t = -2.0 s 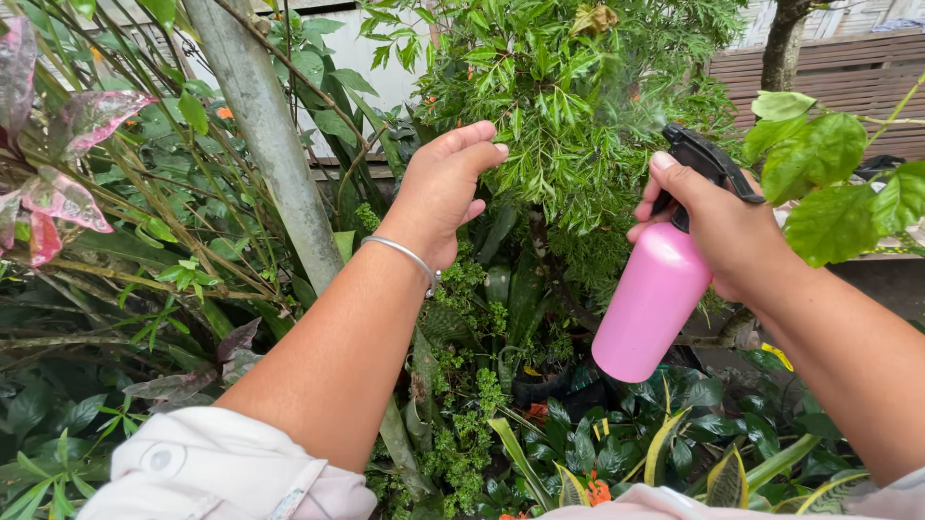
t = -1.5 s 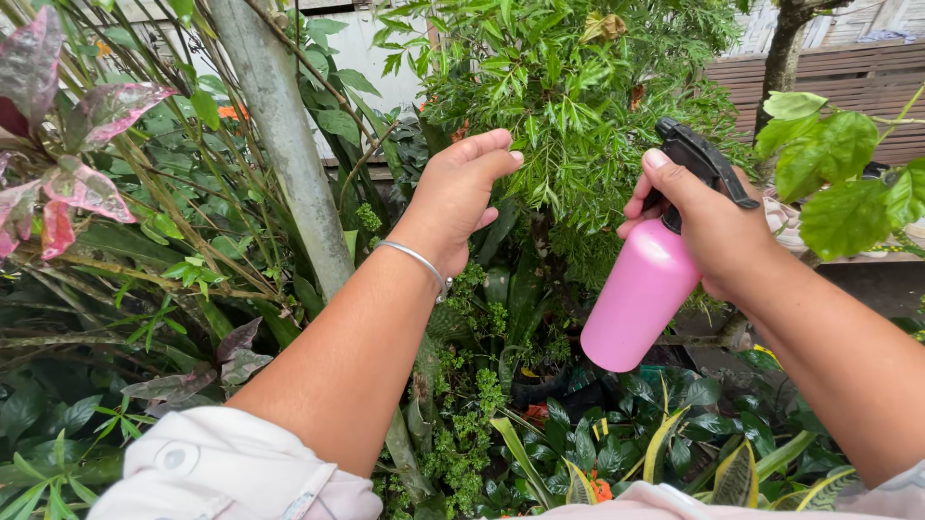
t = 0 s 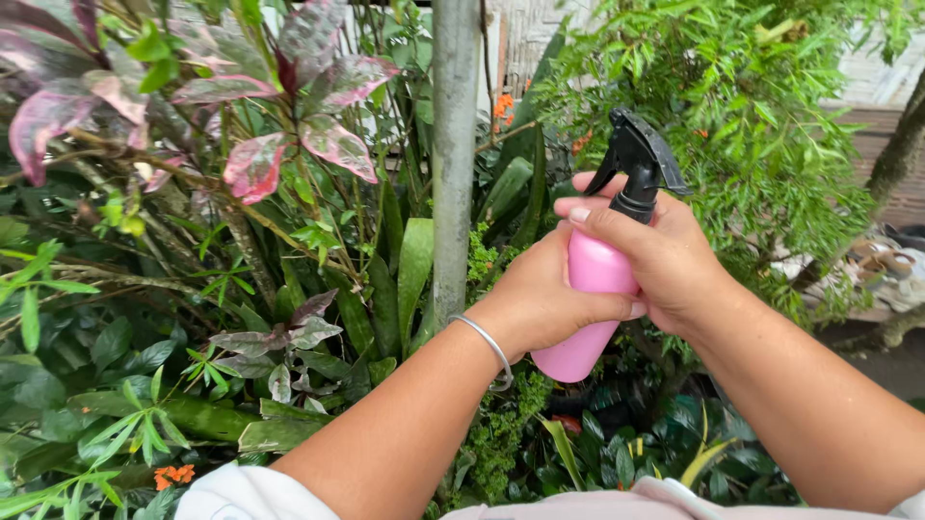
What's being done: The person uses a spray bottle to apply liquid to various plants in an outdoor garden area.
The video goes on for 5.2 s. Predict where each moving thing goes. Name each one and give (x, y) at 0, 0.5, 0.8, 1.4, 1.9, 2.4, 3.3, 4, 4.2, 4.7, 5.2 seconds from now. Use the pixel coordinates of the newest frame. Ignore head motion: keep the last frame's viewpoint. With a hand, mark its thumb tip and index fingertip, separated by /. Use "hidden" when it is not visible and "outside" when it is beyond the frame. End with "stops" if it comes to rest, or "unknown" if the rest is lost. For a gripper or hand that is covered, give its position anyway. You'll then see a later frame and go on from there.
pink spray bottle with black trigger: (600, 264) (599, 232) (596, 220) (593, 256) (583, 275) (595, 231) (639, 241) (654, 215) (647, 201) (557, 196) (539, 197)
left hand: (648, 308)/(629, 200) (560, 251)/(538, 225) (546, 253)/(534, 238) (542, 256)/(531, 247) (542, 264)/(533, 257) (542, 268)/(537, 261) (559, 149)/(549, 132) (547, 150)/(544, 150) (579, 171)/(561, 166) (599, 229)/(575, 202) (579, 230)/(561, 207)
right hand: (586, 212)/(583, 186) (598, 166)/(596, 151) (586, 167)/(587, 153) (585, 201)/(585, 192) (561, 222)/(554, 208) (591, 183)/(590, 167) (621, 199)/(611, 182) (650, 159)/(639, 128) (641, 140)/(636, 123) (691, 58)/(690, 47) (661, 119)/(668, 74)

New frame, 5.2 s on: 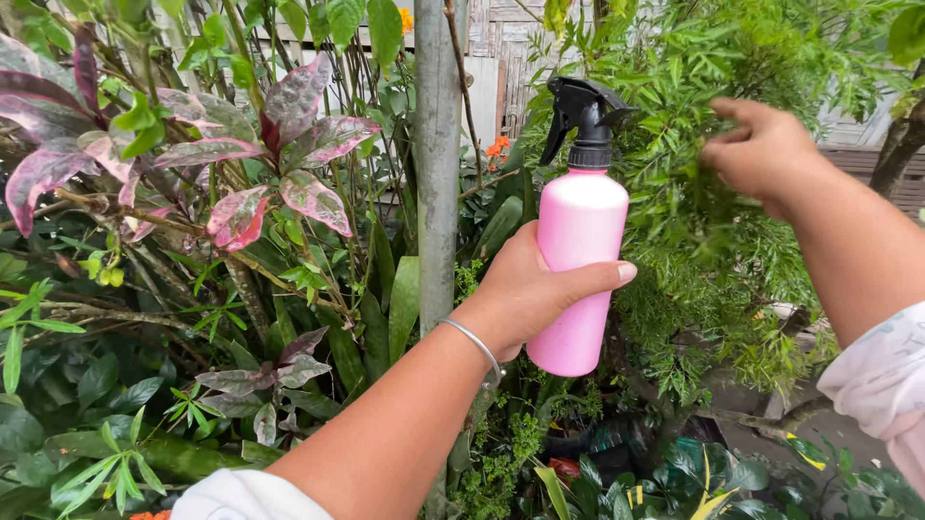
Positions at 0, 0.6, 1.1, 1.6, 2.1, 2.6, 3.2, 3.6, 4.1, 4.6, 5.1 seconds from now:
pink spray bottle with black trigger: (580, 238) (595, 260) (560, 268) (556, 268) (557, 273) (563, 275) (558, 263) (587, 280) (676, 161) (668, 154) (700, 154)
left hand: (627, 277)/(604, 250) (640, 300)/(622, 266) (608, 306)/(585, 272) (607, 305)/(580, 276) (610, 306)/(580, 274) (613, 307)/(585, 278) (608, 303)/(546, 244) (616, 331)/(506, 230) (594, 289)/(515, 236) (592, 301)/(566, 274) (589, 301)/(575, 283)
right hand: (708, 157)/(714, 110) (698, 243)/(686, 240) (805, 110)/(806, 66) (711, 148)/(715, 168) (653, 218)/(657, 224) (710, 200)/(718, 190) (615, 182)/(599, 163) (577, 211)/(562, 210) (676, 87)/(674, 89) (668, 79)/(670, 77) (717, 74)/(728, 87)

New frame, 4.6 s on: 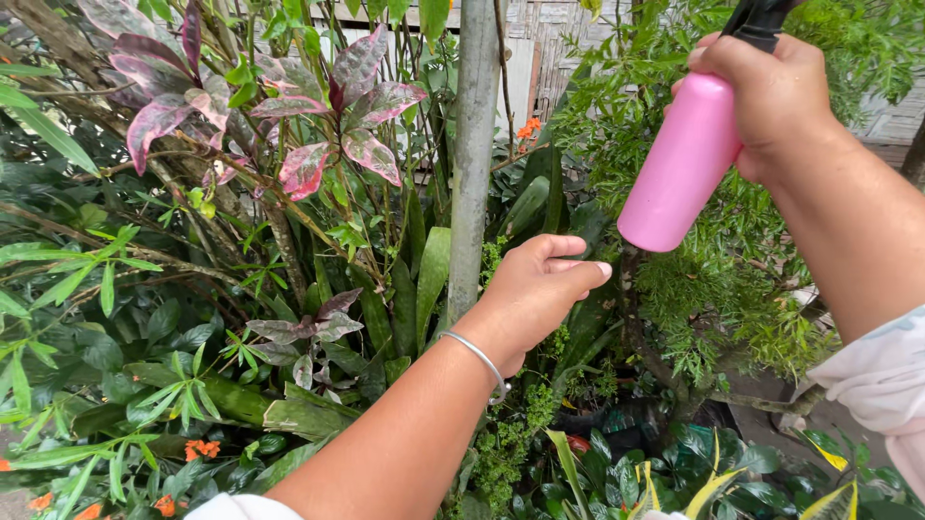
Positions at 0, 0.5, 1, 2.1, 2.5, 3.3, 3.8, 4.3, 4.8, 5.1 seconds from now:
pink spray bottle with black trigger: (695, 133) (729, 134) (739, 151) (766, 203) (773, 198) (758, 236) (801, 170) (780, 194) (760, 221) (726, 256)
left hand: (605, 272)/(582, 248) (602, 272)/(591, 256) (610, 278)/(601, 266) (615, 292)/(611, 282) (613, 299)/(610, 289) (613, 301)/(607, 291) (620, 297)/(614, 287) (621, 299)/(616, 287) stops
right hand: (702, 54)/(704, 53) (753, 51)/(764, 65) (754, 71)/(761, 76) (814, 120)/(819, 126) (836, 118)/(846, 113) (791, 164)/(789, 150) (856, 95)/(834, 85) (820, 120)/(795, 107) (798, 153)/(772, 142) (737, 198)/(735, 176)

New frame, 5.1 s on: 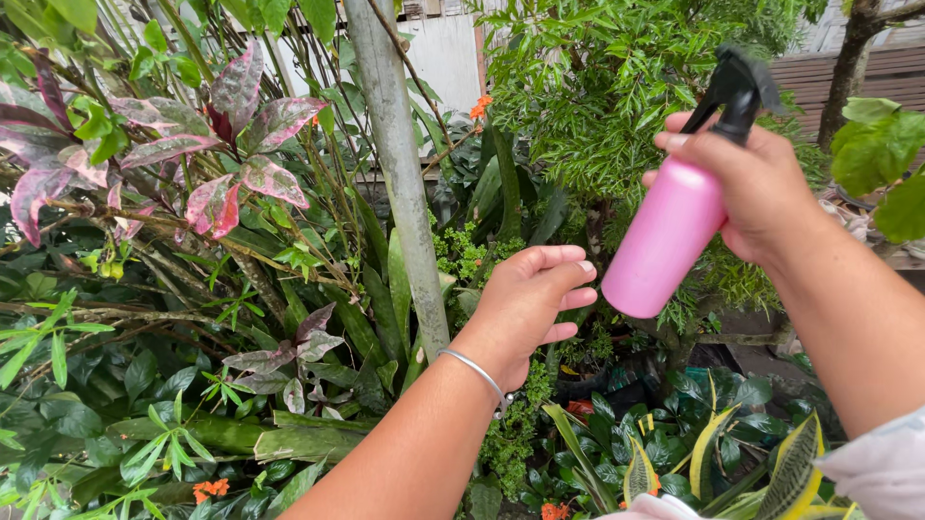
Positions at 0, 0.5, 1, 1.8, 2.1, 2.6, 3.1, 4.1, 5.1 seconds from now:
pink spray bottle with black trigger: (681, 207) (748, 287) (678, 325) (577, 200) (488, 227) (386, 315) (459, 379) outside outside
left hand: (588, 269)/(585, 259) (587, 276)/(587, 265) (576, 282)/(578, 271) (530, 250)/(520, 227) (415, 212)/(431, 203) (238, 270)/(285, 256) (378, 308)/(371, 294) outside outside
right hand: (679, 149)/(677, 127) (740, 214)/(746, 206) (652, 265)/(651, 243) (562, 152)/(557, 132) (472, 189)/(458, 148) (356, 287)/(337, 255) (433, 337)/(422, 303) outside outside

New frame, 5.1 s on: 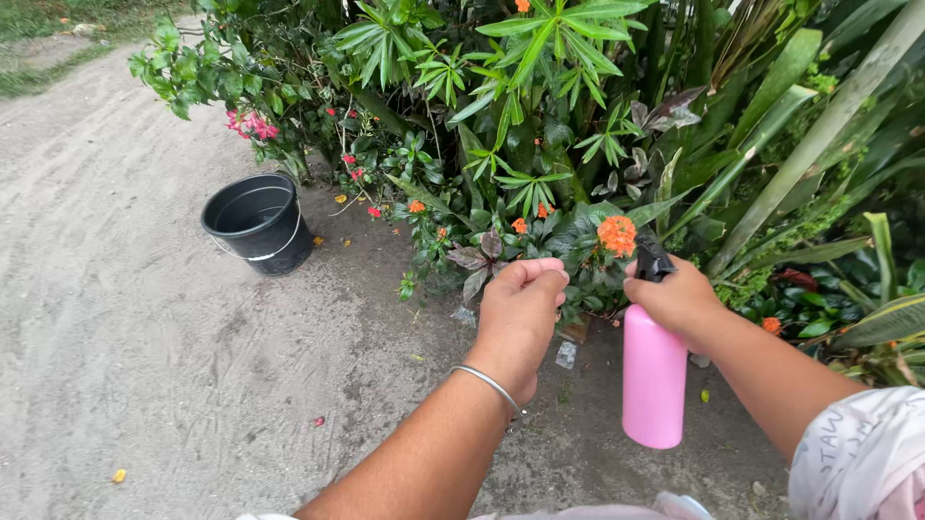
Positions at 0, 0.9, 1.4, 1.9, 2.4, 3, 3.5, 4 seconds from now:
pink spray bottle with black trigger: (653, 347) (575, 347) (549, 311) (483, 227) (465, 249) (496, 350) (494, 355) (506, 368)
left hand: (563, 276)/(565, 268) (470, 271)/(476, 264) (507, 274)/(502, 259) (507, 284)/(489, 246) (461, 293)/(468, 257) (467, 283)/(478, 295) (472, 307)/(488, 312) (465, 330)/(486, 338)
right hand: (630, 288)/(632, 281) (554, 299)/(558, 292) (538, 275)/(541, 247) (450, 188)/(466, 159) (452, 220)/(471, 214) (483, 318)/(494, 318) (484, 334)/(491, 325) (503, 345)/(510, 339)

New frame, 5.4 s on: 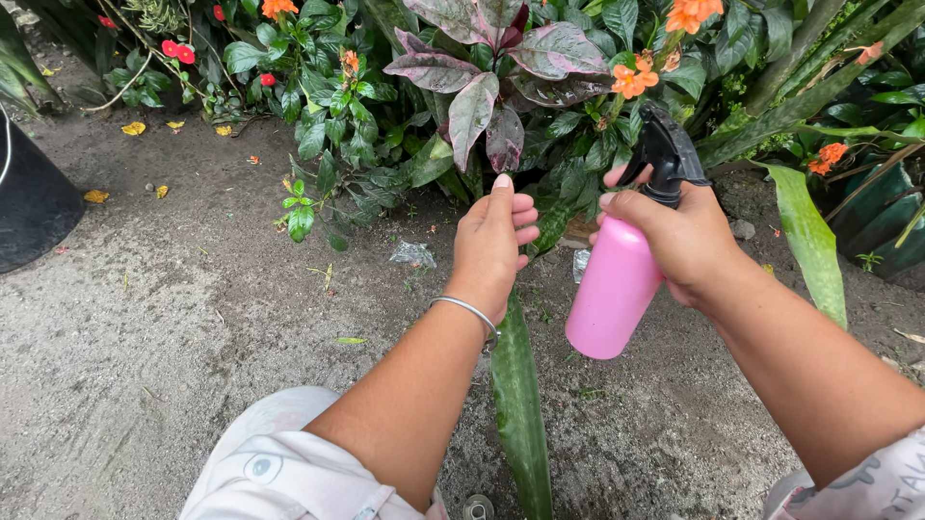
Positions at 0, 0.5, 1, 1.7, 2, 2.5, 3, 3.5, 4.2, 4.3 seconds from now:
pink spray bottle with black trigger: (626, 253) (623, 259) (639, 288) (665, 244) (667, 254) (632, 280) (567, 254) (532, 215) (506, 218) (505, 218)
left hand: (504, 182)/(531, 205) (513, 190)/(536, 213) (529, 191)/(551, 216) (538, 196)/(558, 220) (543, 198)/(562, 221) (619, 233)/(573, 208) (549, 169)/(556, 185) (505, 134)/(496, 144) (458, 129)/(461, 149) (455, 130)/(459, 150)
right hand: (611, 203)/(613, 183) (618, 209)/(621, 190) (637, 232)/(638, 221) (667, 181)/(660, 178) (674, 188)/(667, 185) (609, 219)/(618, 207) (548, 233)/(573, 178) (554, 302)/(567, 231) (532, 308)/(541, 235) (532, 307)/(541, 233)

